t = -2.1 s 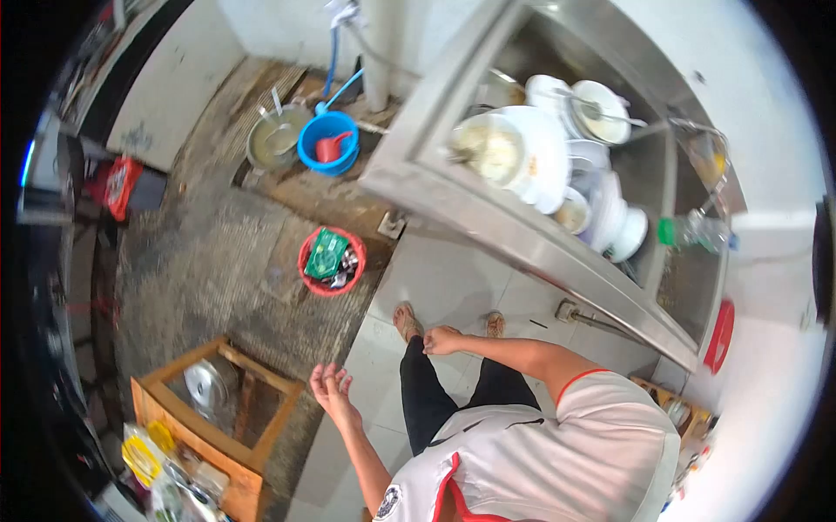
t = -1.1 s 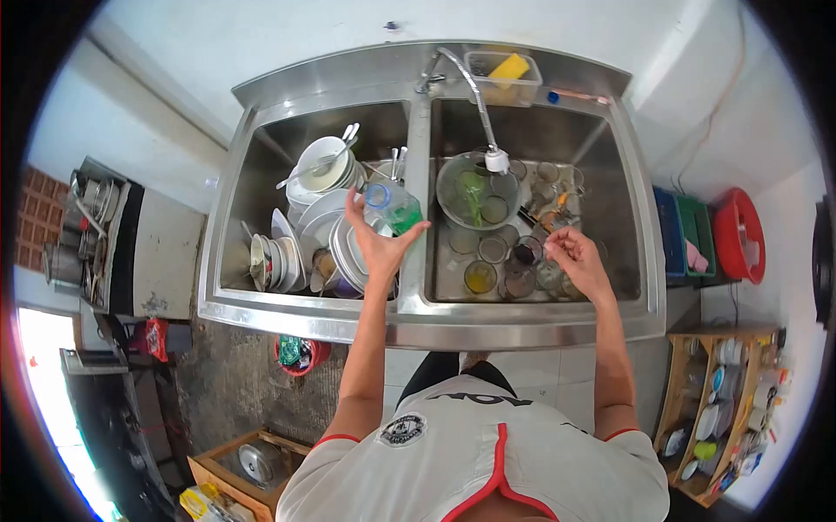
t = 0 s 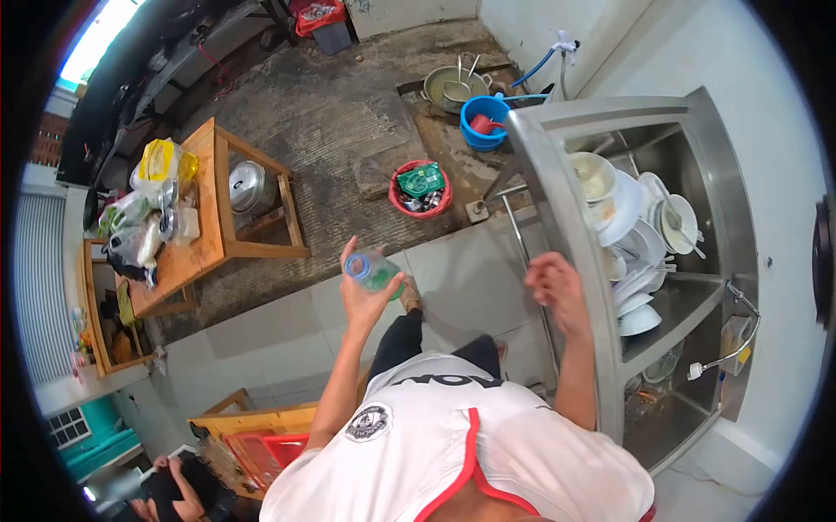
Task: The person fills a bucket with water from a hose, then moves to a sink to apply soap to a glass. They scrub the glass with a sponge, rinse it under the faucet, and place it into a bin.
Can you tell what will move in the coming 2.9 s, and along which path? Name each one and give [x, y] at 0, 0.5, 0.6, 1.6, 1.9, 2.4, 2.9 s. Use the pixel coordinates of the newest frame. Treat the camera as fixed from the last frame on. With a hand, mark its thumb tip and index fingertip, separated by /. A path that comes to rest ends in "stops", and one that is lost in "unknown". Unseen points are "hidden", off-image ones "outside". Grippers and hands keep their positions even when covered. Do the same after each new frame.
clear plastic bottle of green soap: [374, 271] [299, 147] [295, 125] [376, 8] [389, 12] [441, 64] [462, 89]
left hand: [402, 276]/[356, 240] [309, 136]/[285, 108] [305, 110]/[284, 85] outside [398, 4]/outside [444, 59]/[452, 47] [458, 86]/[469, 77]
right hand: [549, 266]/[535, 267] [457, 222]/[459, 245] [445, 207]/[450, 228] [487, 44]/[489, 55] [510, 17]/[519, 25] [545, 29]/[554, 33] [532, 27]/[548, 31]

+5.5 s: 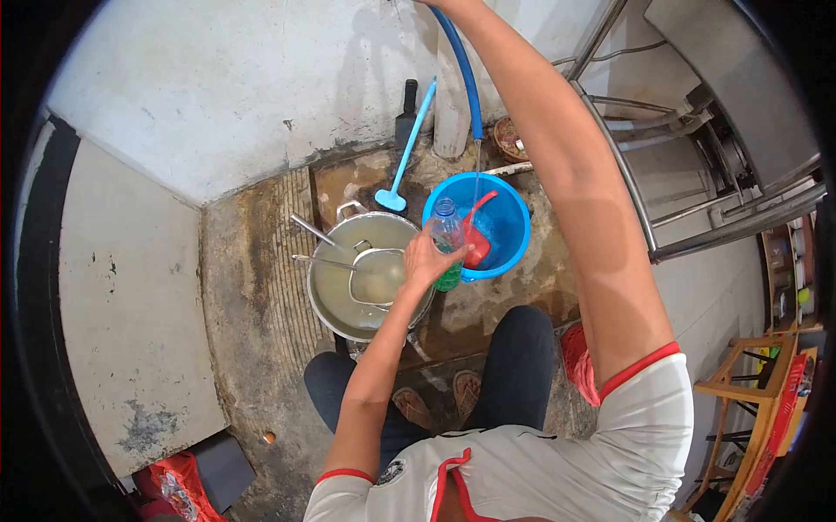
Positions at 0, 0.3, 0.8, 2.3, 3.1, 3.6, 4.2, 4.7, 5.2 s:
clear plastic bottle of green soap: hidden [451, 242] [465, 225] [475, 204] stops

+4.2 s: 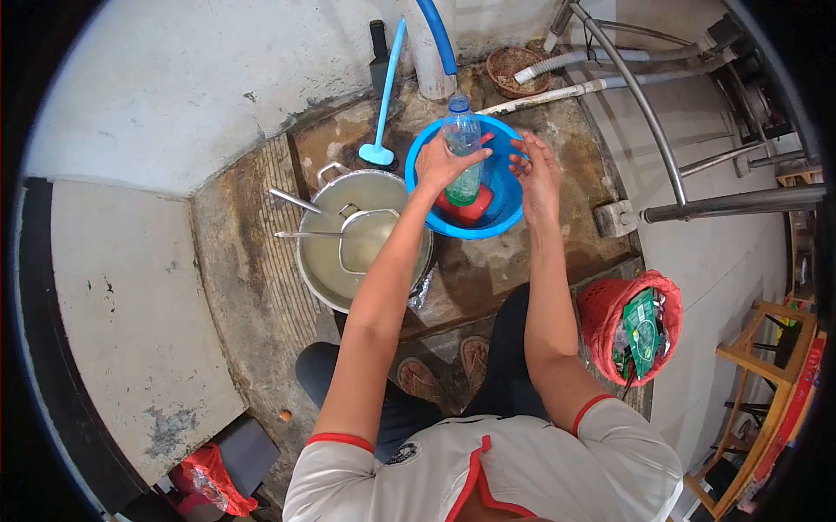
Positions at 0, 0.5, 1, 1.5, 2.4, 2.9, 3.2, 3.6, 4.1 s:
right hand: [532, 138]/[524, 135] [527, 138]/[521, 134] [530, 139]/[522, 135] [528, 139]/[520, 135] [528, 138]/[518, 134] [510, 140]/[517, 135] [468, 175]/[509, 138] [465, 180]/[504, 134] [483, 155]/[518, 128]

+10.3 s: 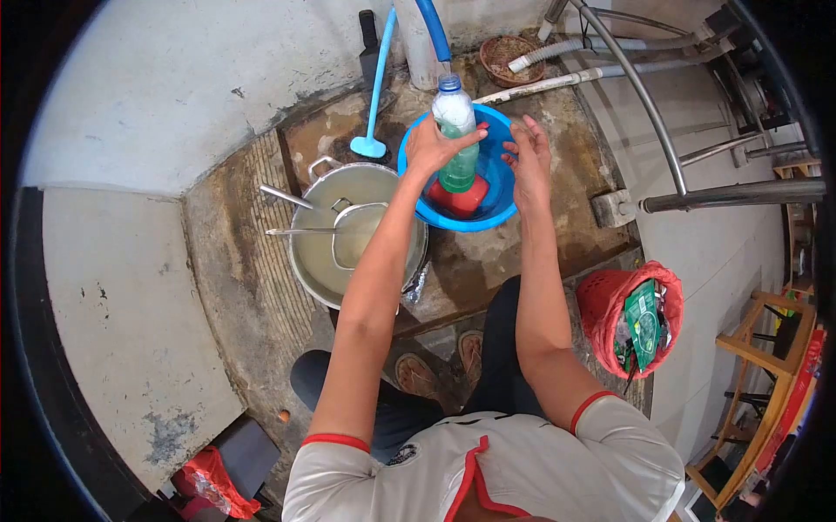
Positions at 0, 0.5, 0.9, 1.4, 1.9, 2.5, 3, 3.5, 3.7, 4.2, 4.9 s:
clear plastic bottle of green soap: [455, 133] [453, 130] [453, 131] [454, 131] [451, 128] [451, 123] [370, 142] [129, 368] [132, 464] hidden hidden
left hand: [486, 138]/[452, 118] [484, 135]/[448, 114] [486, 135]/[448, 118] [486, 136]/[447, 115] [482, 130]/[444, 115] [482, 127]/[441, 112] [399, 136]/[361, 135] [141, 357]/[116, 341] [148, 460]/[112, 433] unknown

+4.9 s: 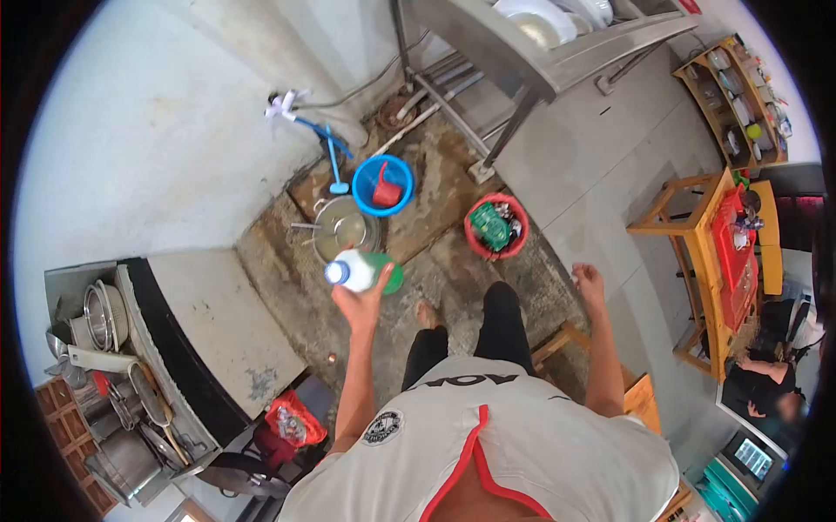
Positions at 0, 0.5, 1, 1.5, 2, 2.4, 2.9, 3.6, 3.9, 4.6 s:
clear plastic bottle of green soap: [363, 273] [544, 126] outside outside outside outside outside outside outside outside
left hand: [389, 267]/[354, 248] [557, 121]/[518, 93] outside outside outside outside outside outside outside outside
right hand: [577, 265]/[575, 269] [688, 246]/[687, 248] [703, 85]/[701, 86] outside outside outside outside outside outside outside

